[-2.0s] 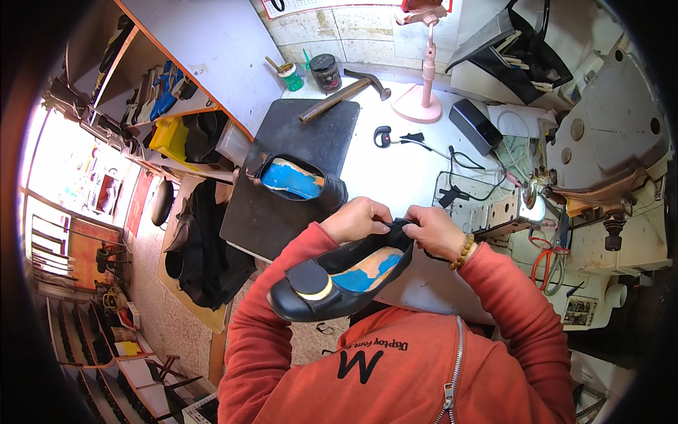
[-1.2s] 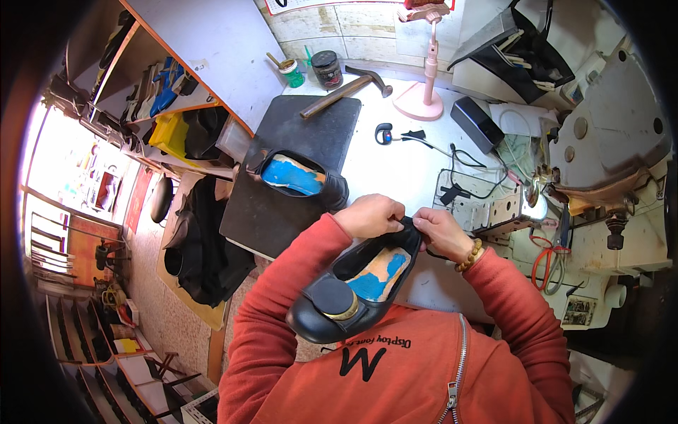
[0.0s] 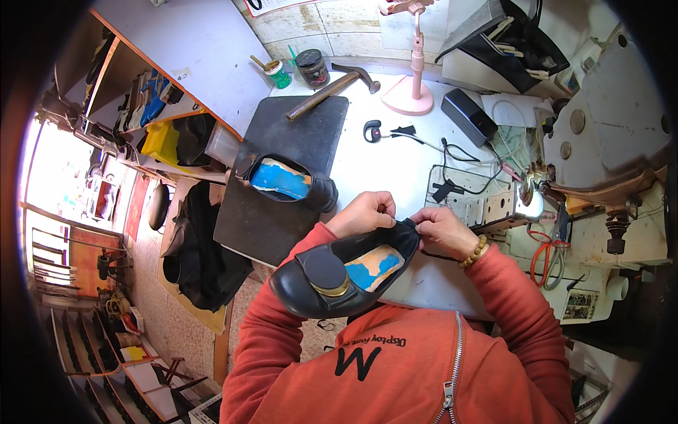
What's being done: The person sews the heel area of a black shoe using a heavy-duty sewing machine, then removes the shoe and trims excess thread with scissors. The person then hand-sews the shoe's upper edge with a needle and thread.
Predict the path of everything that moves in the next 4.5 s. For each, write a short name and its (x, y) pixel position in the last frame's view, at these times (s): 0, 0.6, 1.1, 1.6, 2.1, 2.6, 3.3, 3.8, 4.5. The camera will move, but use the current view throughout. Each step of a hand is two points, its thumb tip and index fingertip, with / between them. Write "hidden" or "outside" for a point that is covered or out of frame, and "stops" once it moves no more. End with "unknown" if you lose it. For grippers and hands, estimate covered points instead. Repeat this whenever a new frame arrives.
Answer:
black shoe with round gold-trimmed ornament: (345, 270) (351, 277) (349, 279) (362, 290) (354, 293) (362, 297) stops
small black-handled scissors: hidden hidden hidden (479, 252) (476, 257) (433, 241) (419, 233) stops
left hand: (393, 223)/(390, 218) (396, 226)/(393, 221) (402, 225)/(406, 216) (397, 227)/(392, 225) (401, 228)/(403, 227) (404, 215)/(407, 226) stops
right hand: (417, 228)/(408, 228) (415, 237)/(412, 234) (412, 229)/(410, 229) (474, 265)/(477, 257) (482, 282)/(483, 261) (438, 255)/(442, 239) (434, 239)/(425, 227) (430, 240)/(425, 234) (425, 238)/(427, 235)

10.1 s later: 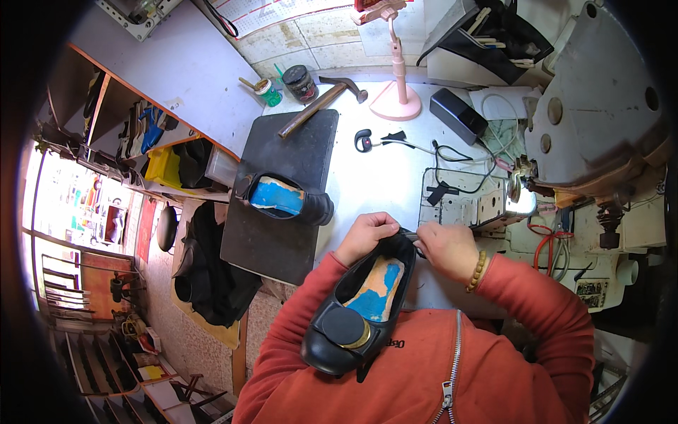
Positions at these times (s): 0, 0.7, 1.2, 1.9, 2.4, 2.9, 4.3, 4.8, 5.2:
left hand: (395, 226)/(397, 231) (397, 238)/(400, 232) (394, 237)/(396, 232) (395, 239)/(398, 234) (395, 242)/(398, 235) (391, 238)/(396, 232) stops

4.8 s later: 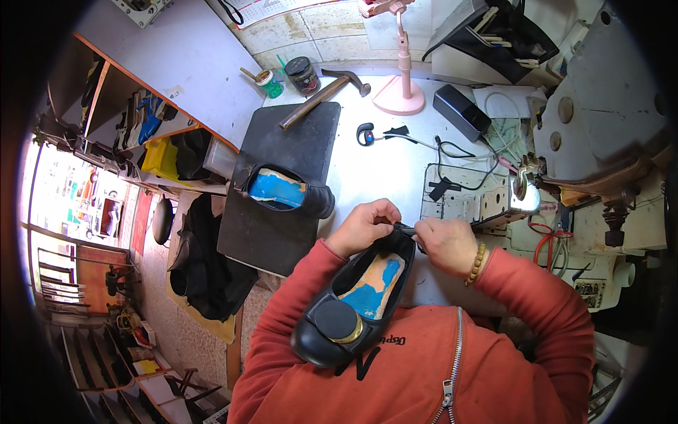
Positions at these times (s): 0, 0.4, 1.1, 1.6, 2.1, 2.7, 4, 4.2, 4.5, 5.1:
black shoe with round gold-trimmed ornament: (356, 297) (353, 297) (352, 297) (340, 296) (344, 299) (346, 298) (344, 299) (345, 300) (346, 293) (350, 294)
small black-handled scissors: (415, 236) (420, 242) (420, 240) (416, 220) (424, 222) (427, 229) (421, 243) stops
left hand: (390, 231)/(397, 222) (392, 232)/(398, 226) (393, 232)/(398, 226) (393, 237)/(390, 230) (404, 247)/(393, 241) (406, 244)/(404, 242) (405, 243)/(405, 245) (404, 243)/(404, 245) (403, 239)/(407, 240) (402, 236)/(406, 236)
right hand: (420, 239)/(424, 236) (429, 238)/(427, 233) (424, 241)/(428, 236) (409, 237)/(409, 234) (412, 238)/(414, 232) (422, 236)/(427, 233) (432, 246)/(430, 240) stops

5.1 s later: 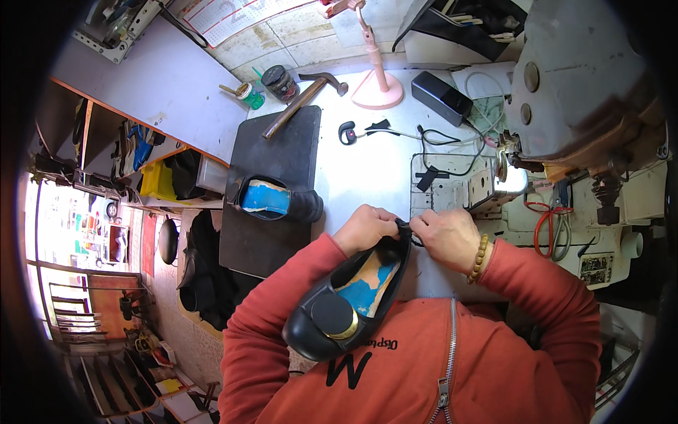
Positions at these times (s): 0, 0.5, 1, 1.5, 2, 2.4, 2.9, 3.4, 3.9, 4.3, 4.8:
black shoe with round gold-trimmed ornament: (349, 294) (345, 296) (345, 296) (343, 295) (342, 295) (342, 294) (343, 295) (341, 294) (352, 272) (346, 293) (347, 291)
small black-handled scissors: (413, 234) (403, 230) hidden hidden hidden hidden hidden hidden hidden (401, 219) (419, 222)
left hand: (394, 230)/(398, 230) (387, 230)/(388, 234) (387, 232)/(388, 236) (386, 234)/(388, 239) (386, 237)/(387, 239) (387, 236)/(388, 238) (387, 237)/(388, 239) (380, 245)/(384, 243) (382, 239)/(386, 240) (399, 234)/(391, 233) (399, 235)/(398, 237)
right hand: (425, 233)/(422, 228) (416, 235)/(415, 231) (413, 238)/(413, 233) (416, 237)/(417, 232) (413, 239)/(414, 232) (413, 237)/(414, 232) (415, 238)/(415, 232) (399, 238)/(406, 226) (387, 229)/(391, 221) (402, 236)/(408, 231) (412, 235)/(422, 228)

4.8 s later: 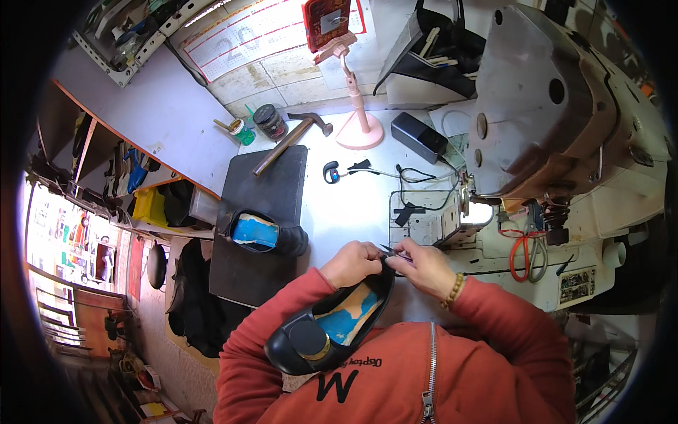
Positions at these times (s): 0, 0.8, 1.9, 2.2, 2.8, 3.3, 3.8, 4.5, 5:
black shoe with round gold-trimmed ornament: (331, 318) (330, 319) (324, 317) (325, 317) (325, 319) (324, 320) (331, 306) (327, 292) (334, 293)
small black-handled scissors: (397, 254) (395, 267) hidden hidden hidden (387, 265) (389, 264) (387, 247) (395, 263)
left hand: (378, 267)/(378, 268) (376, 263)/(378, 265) (365, 260)/(367, 266) (366, 261)/(369, 266) (368, 262)/(370, 267) (369, 264)/(371, 269) (371, 265)/(369, 264) (379, 260)/(378, 259) (387, 267)/(388, 267)
right hand: (390, 266)/(400, 259) (405, 267)/(406, 263) (394, 266)/(395, 261) (396, 265)/(398, 259) (395, 265)/(397, 258) (397, 268)/(401, 263) (380, 272)/(387, 269) (386, 263)/(389, 256) (402, 268)/(410, 262)

